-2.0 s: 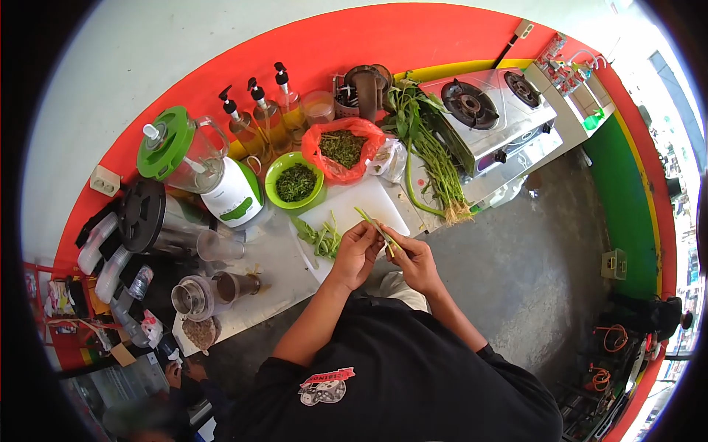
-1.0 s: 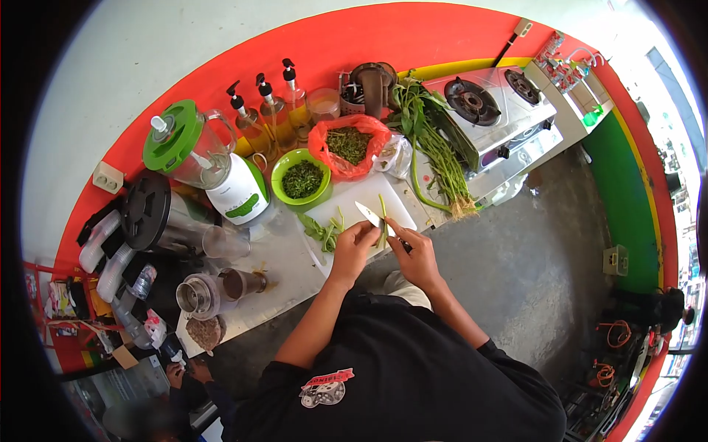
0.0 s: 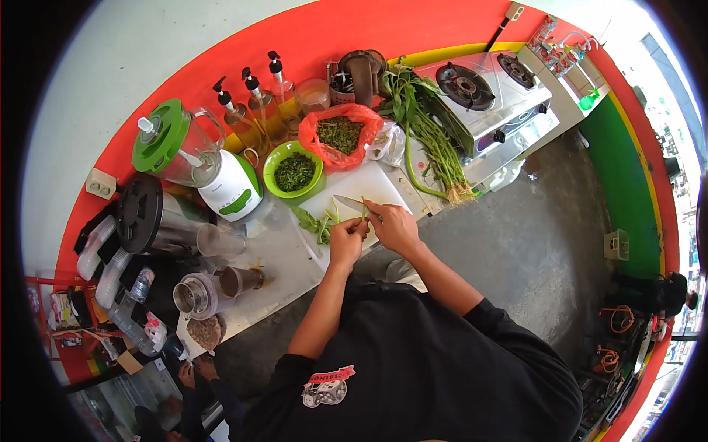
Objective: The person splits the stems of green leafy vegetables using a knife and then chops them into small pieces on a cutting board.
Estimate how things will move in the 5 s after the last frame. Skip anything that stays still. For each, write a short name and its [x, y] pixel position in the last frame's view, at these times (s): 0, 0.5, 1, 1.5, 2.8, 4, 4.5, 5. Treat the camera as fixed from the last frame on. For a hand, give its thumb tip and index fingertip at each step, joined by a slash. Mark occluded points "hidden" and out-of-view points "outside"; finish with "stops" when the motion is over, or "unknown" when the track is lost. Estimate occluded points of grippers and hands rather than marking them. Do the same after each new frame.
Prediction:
small kitchen knife: [360, 207] [364, 209] [381, 196] [396, 209] [389, 211] [383, 217] stops
green vegetable stem: [365, 215] [367, 217] [356, 213] [340, 219] hidden hidden hidden hidden
left hand: [365, 219]/[368, 218] [366, 223]/[365, 210] [359, 222]/[356, 212] [342, 219]/[336, 221] [378, 212]/[380, 205] stops
right hand: [372, 213]/[367, 199] [373, 216]/[370, 203] [386, 203]/[384, 192] [402, 220]/[400, 210] [392, 222]/[400, 223] [393, 228]/[395, 224] stops

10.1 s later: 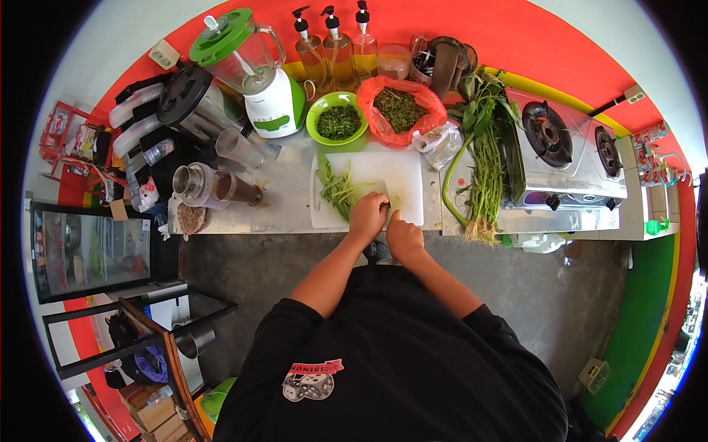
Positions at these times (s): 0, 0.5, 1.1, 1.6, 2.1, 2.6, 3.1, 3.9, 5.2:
small kitchen knife: [389, 203] [389, 201] [388, 202] [388, 203] [388, 202] [400, 194] [392, 197] [391, 200] [388, 206]
right hand: [393, 224]/[397, 217] [392, 227]/[397, 216] [390, 224]/[396, 216] [390, 225]/[396, 218] [391, 222]/[396, 215] [403, 220]/[409, 207] [395, 221]/[400, 211] [394, 226]/[400, 215] [394, 230]/[398, 220]

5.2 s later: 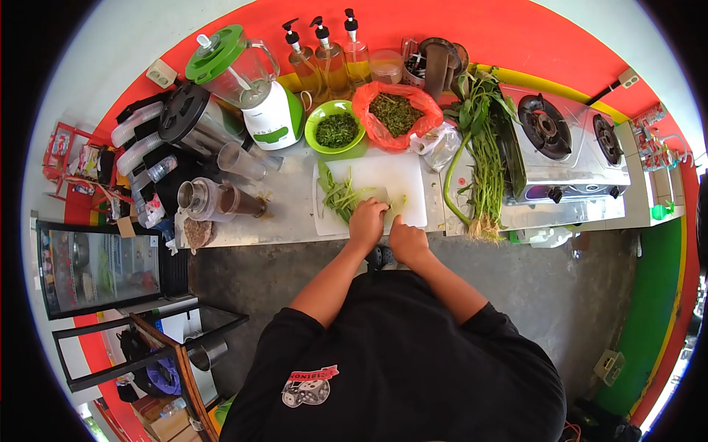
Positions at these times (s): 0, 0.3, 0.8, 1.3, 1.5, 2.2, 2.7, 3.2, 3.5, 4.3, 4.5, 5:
small kitchen knife: [391, 210] [391, 209] [389, 205] [388, 207] [387, 204] [407, 199] [401, 202] [399, 204] [399, 207] [397, 205] stops
right hand: [397, 233]/[401, 224] [397, 234]/[401, 223] [397, 229]/[401, 220] [397, 231]/[400, 221] [395, 229]/[399, 220] [411, 224]/[415, 216] [406, 224]/[410, 217] [405, 227]/[409, 219] [405, 227]/[409, 219] [403, 227]/[407, 217] [401, 224]/[405, 215] [397, 225]/[402, 215]

